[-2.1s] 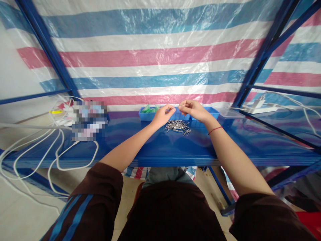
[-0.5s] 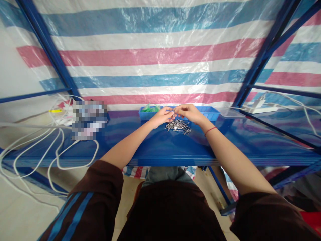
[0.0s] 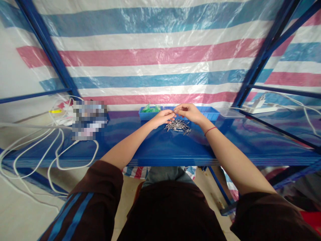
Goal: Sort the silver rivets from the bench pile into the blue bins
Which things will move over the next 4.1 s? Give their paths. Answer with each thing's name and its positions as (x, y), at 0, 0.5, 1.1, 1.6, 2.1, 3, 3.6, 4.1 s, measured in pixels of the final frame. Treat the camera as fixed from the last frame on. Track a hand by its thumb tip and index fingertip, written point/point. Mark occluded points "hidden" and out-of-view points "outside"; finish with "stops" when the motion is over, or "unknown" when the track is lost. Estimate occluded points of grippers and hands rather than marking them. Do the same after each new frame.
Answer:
silver rivet: hidden hidden hidden hidden (173, 112) (175, 110) (193, 104) hidden
left hand: (175, 114)/(176, 115) (172, 112)/(172, 110) (167, 121)/(167, 123) (165, 120)/(166, 122) (171, 113)/(173, 116) (175, 112)/(174, 112) (175, 120)/(175, 117) (177, 126)/(176, 127)
right hand: (174, 112)/(174, 112) (181, 110)/(181, 112) (183, 119)/(182, 121) (182, 121)/(178, 121) (175, 113)/(174, 113) (176, 111)/(175, 112) (193, 103)/(192, 107) (184, 107)/(184, 111)

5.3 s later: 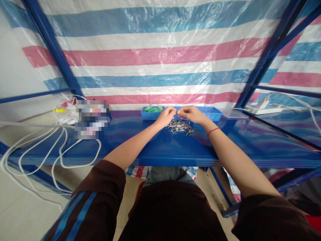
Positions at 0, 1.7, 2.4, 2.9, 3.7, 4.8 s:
left hand: (175, 110)/(176, 112) (181, 127)/(180, 125) (179, 124)/(178, 126) (179, 125)/(178, 126) (180, 117)/(180, 118) (180, 115)/(180, 116)
right hand: (176, 113)/(178, 117) (200, 105)/(202, 106) (183, 114)/(184, 117) (181, 117)/(181, 120) (183, 121)/(179, 118) (179, 113)/(181, 113)

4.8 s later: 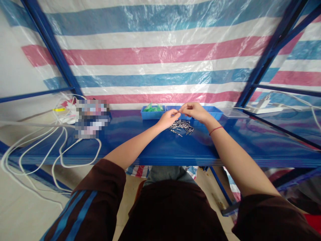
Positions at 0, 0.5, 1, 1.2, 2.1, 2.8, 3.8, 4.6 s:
left hand: (180, 114)/(180, 115) (178, 110)/(177, 111) (183, 127)/(181, 125) (181, 127)/(180, 127) (175, 109)/(176, 111) (179, 112)/(181, 114) (183, 127)/(181, 125) (178, 115)/(179, 116)
right hand: (179, 112)/(181, 112) (180, 112)/(180, 113) (202, 103)/(201, 107) (198, 103)/(197, 107) (177, 111)/(180, 114) (178, 110)/(181, 112) (204, 102)/(202, 105) (179, 121)/(178, 121)

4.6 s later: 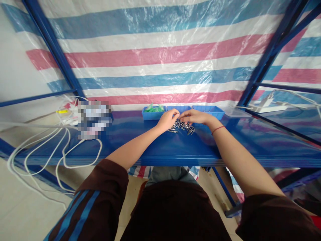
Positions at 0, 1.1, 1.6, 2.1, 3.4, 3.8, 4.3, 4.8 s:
silver rivet: (178, 116) (179, 109) (182, 110) hidden hidden hidden hidden hidden
silver rivet: hidden hidden hidden hidden (177, 113) (179, 110) (179, 109) (181, 106)
left hand: (179, 115)/(180, 116) (181, 113)/(181, 114) (179, 112)/(177, 110) (181, 126)/(180, 126) (177, 114)/(178, 116) (178, 111)/(177, 110) stops
right hand: (180, 121)/(179, 121) (178, 110)/(180, 112) (181, 109)/(184, 113) (202, 96)/(203, 105) (180, 116)/(177, 115) (180, 113)/(180, 112) (179, 113)/(179, 113) (181, 106)/(182, 109)

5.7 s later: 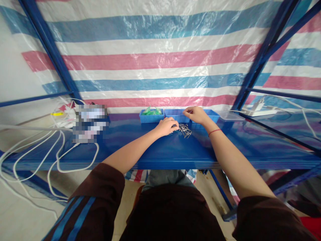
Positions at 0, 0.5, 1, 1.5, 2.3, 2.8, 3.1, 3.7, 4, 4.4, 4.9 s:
left hand: (179, 128)/(178, 128) (175, 114)/(175, 116) (176, 117)/(177, 117) (177, 118)/(177, 119) (181, 131)/(180, 127) (181, 132)/(182, 129) (181, 131)/(180, 131) (175, 118)/(176, 117) (176, 115)/(175, 114) stops
right hand: (185, 113)/(183, 115) (175, 121)/(175, 122) (176, 114)/(177, 116) (175, 115)/(176, 116) (196, 106)/(194, 112) (177, 118)/(179, 123) (181, 116)/(184, 121) (177, 120)/(178, 123) (178, 118)/(177, 120) (177, 118)/(177, 119) (177, 116)/(179, 115)

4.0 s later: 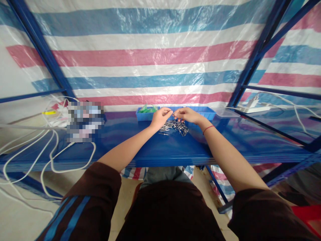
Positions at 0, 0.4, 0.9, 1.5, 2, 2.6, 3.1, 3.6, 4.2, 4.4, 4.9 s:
silver rivet: (173, 112) (173, 112) (173, 110) (179, 109) hidden hidden hidden hidden hidden hidden hidden
silver rivet: hidden hidden hidden hidden hidden hidden hidden (170, 120) (173, 113) (173, 113) (173, 106)
left hand: (172, 112)/(172, 112) (171, 111)/(172, 111) (171, 111)/(172, 110) (173, 118)/(173, 116) (165, 134)/(164, 121) (170, 129)/(169, 127) (171, 122)/(172, 122) (170, 121)/(171, 120) (173, 115)/(172, 115) (173, 116)/(172, 118) (171, 109)/(175, 114)
right hand: (174, 115)/(174, 118) (173, 115)/(173, 117) (173, 113)/(175, 112) (178, 109)/(179, 110) (191, 110)/(190, 110) (175, 130)/(175, 125) (177, 124)/(176, 123) (179, 120)/(177, 121) (174, 118)/(171, 114) (173, 119)/(173, 117) (172, 107)/(173, 108)

